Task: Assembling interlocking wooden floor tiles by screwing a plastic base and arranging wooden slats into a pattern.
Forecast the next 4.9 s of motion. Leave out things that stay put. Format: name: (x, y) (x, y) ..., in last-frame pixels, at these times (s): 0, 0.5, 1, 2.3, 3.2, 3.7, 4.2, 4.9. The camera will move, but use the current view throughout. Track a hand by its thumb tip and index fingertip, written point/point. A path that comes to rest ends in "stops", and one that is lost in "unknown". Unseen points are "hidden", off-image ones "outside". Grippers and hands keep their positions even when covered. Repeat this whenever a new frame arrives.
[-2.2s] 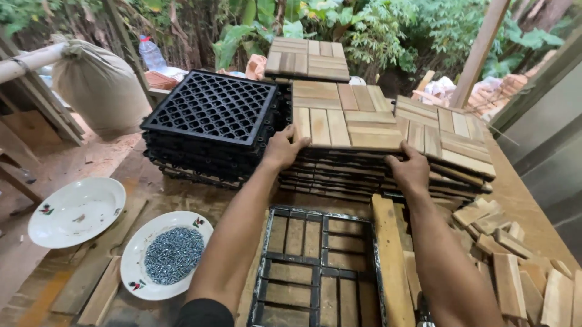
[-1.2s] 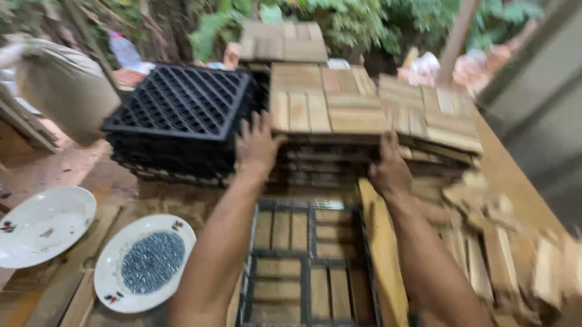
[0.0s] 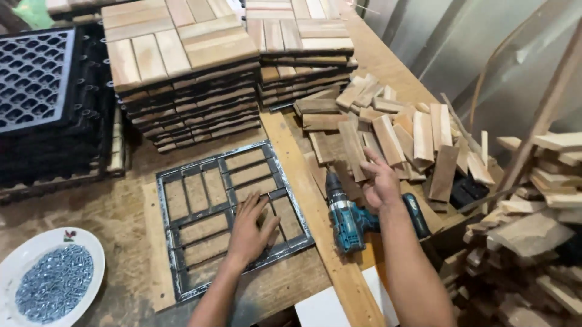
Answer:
pale tan wooden slat: (355, 150) (283, 171) (249, 218) (258, 247) stops
brown spotted wooden slat: hidden hidden (316, 171) (316, 171) (316, 171) (312, 161) (282, 205) (256, 218)
teal cordless drill: (349, 221) (349, 221) (349, 221) (349, 221) (349, 210) (345, 204) stops
left hand: (281, 219)/(268, 199) (240, 222)/(227, 204) (236, 220)/(225, 203) (270, 200)/(250, 188) (268, 203)/(250, 189) (267, 204)/(249, 189) (250, 201)/(249, 190) (247, 205)/(248, 190)
right hand: (362, 164)/(366, 149) (297, 183)/(297, 174) (254, 243)/(257, 222) (333, 176)/(337, 171) (321, 201)/(321, 157) (334, 191)/(307, 156) (286, 176)/(278, 173) (263, 238)/(267, 223)

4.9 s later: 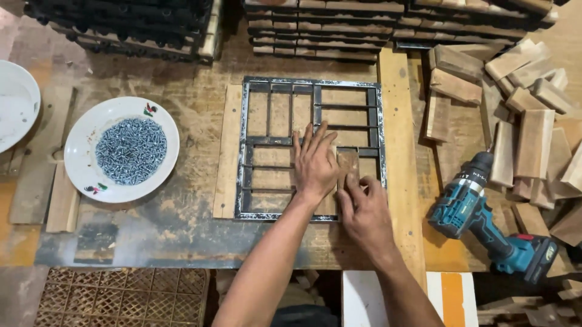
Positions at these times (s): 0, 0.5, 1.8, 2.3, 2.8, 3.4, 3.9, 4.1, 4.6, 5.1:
light brown wooden slat: (448, 162) (448, 162) (408, 161) (373, 171) (376, 181) stops
brown slat with pale edge: (438, 116) (438, 116) (438, 116) (438, 116) (431, 109) (431, 115) (368, 113) (343, 132) (343, 133) (357, 134)
left hand: (329, 149)/(337, 133) (354, 150)/(345, 142) (350, 146)/(343, 141) (352, 146)/(343, 139) (378, 179)/(376, 153) (340, 143)/(336, 127) (322, 144)/(323, 116) (323, 144)/(323, 115) (321, 142)/(323, 117) (346, 139)/(332, 118)
right hand: (338, 193)/(346, 179) (344, 215)/(346, 199) (414, 155)/(412, 149) (366, 178)/(371, 169) (406, 126)/(421, 125) (421, 128)/(436, 122) (378, 140)/(383, 116) (368, 138)/(354, 129) (366, 142)/(353, 143) (372, 164)/(374, 140)

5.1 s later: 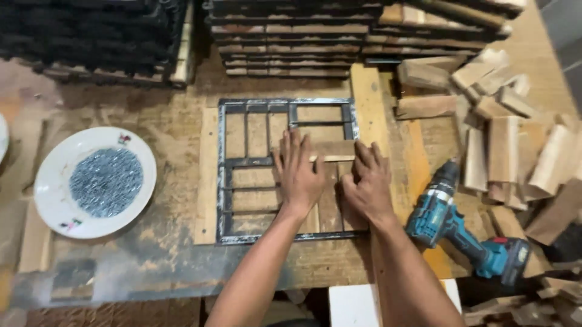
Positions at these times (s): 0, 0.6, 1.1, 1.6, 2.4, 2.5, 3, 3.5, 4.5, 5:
two-tone wooden slat: (503, 150) (503, 150) (452, 131) (322, 125) (248, 179) (250, 179) (262, 182) stops
golden brown wooden slat: (507, 223) (507, 223) (507, 223) (507, 223) (507, 223) (507, 223) (507, 223) (507, 223) (511, 213) (514, 206)
reddish brown wooden slat: (557, 213) (557, 213) (557, 213) (557, 213) (557, 213) (557, 213) (557, 213) (570, 206) outside (494, 206)
left hand: (323, 156)/(308, 136) (360, 179)/(322, 135) (347, 160)/(320, 132) (304, 159)/(293, 126) (250, 190)/(232, 168) (249, 188)/(236, 169) (288, 197)/(264, 170) (403, 221)/(384, 179) (393, 214)/(380, 187) (390, 198)/(384, 167)
right hand: (350, 178)/(350, 155) (464, 160)/(482, 152) (474, 146)/(468, 152) (340, 140)/(336, 129) (271, 185)/(270, 174) (276, 188)/(273, 174) (306, 190)/(312, 166) (505, 223)/(511, 222) (530, 205)/outside (468, 205)/(487, 179)

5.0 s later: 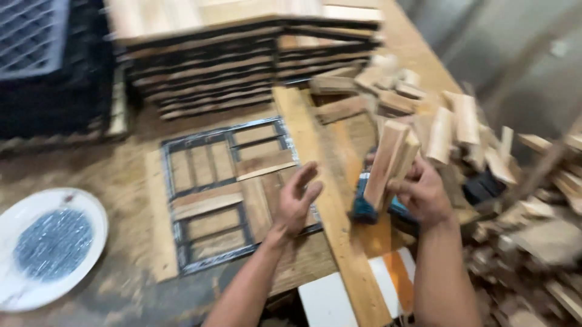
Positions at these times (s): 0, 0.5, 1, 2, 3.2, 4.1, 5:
golden brown wooden slat: (405, 162) (277, 197) (190, 227) stops
reddish brown wooden slat: (386, 163) (191, 223) (129, 238) (205, 250) (194, 248) stops
cream wooden slat: (441, 136) hidden hidden hidden (436, 129) (280, 184) (269, 173)
yellowish wooden slat: (423, 131) (423, 131) (423, 131) (423, 131) (423, 131) (256, 202) (212, 208)
left hand: (321, 185)/(313, 162) (202, 205)/(216, 203) (186, 226)/(159, 225) (246, 253)/(235, 211) (273, 234)/(244, 187) (234, 192)/(241, 180) (173, 197)/(198, 195)
right hand: (379, 173)/(388, 149) (286, 185)/(274, 182) (220, 229)/(201, 222) (247, 250)/(243, 225) (411, 146)/(442, 127) (297, 193)/(288, 189) (287, 177)/(270, 173)

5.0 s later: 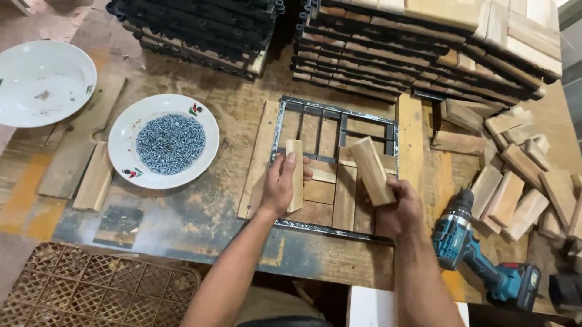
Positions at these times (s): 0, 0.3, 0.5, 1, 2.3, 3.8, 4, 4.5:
cream wooden slat: (372, 171) (375, 130) (367, 121) stops
yellowish wooden slat: (294, 175) (293, 173) (293, 174) (293, 175) (294, 175) (364, 142) (368, 127) (367, 139)
left hand: (290, 153)/(306, 161) (290, 152)/(304, 157) (291, 154)/(303, 157) (292, 154)/(302, 156) (292, 153)/(303, 155) (315, 173)/(313, 154) stops
right hand: (391, 183)/(374, 171) (388, 147)/(385, 128) (382, 136)/(374, 124) (377, 137)/(379, 133) (346, 141)/(353, 128) (374, 159)/(370, 136) (380, 146)/(376, 124) (343, 156)/(356, 134)

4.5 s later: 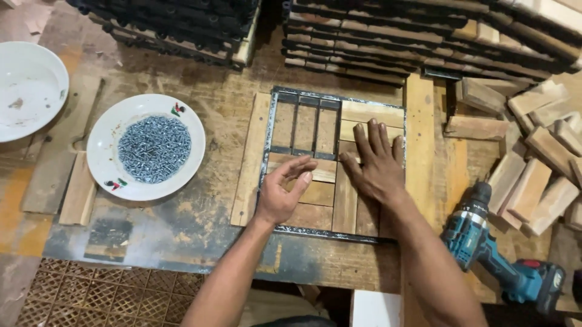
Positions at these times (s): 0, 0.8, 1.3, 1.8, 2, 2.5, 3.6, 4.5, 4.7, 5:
orange wooden slat: (529, 189) (527, 182) (419, 137) (324, 135) (322, 135) (325, 118) (327, 127) stops
pinkish wooden slat: (510, 216) (456, 176) (416, 145) (274, 174) (271, 175) (277, 170) (309, 118) (309, 125) stops
grayish tan wooden slat: (483, 96) (483, 96) (483, 96) (483, 96) (483, 96) (483, 96) (483, 96) (468, 99) (470, 94) (419, 99)
left hand: (310, 174)/(310, 156) (309, 177)/(312, 162) (308, 174)/(307, 153) (264, 150)/(288, 152) (255, 152)/(285, 158) (263, 152)/(287, 148) (307, 133)/(304, 114) (314, 140)/(301, 110) (309, 136)/(298, 110) (300, 132)/(293, 114)
right hand: (341, 154)/(356, 127) (499, 193)/(529, 187) (409, 164)/(433, 121) (330, 146)/(345, 138) (316, 157)/(330, 142) (309, 148)/(326, 128) (296, 165)/(306, 130) (457, 106)/(458, 81) (483, 82)/(480, 75) (452, 100)/(460, 66)

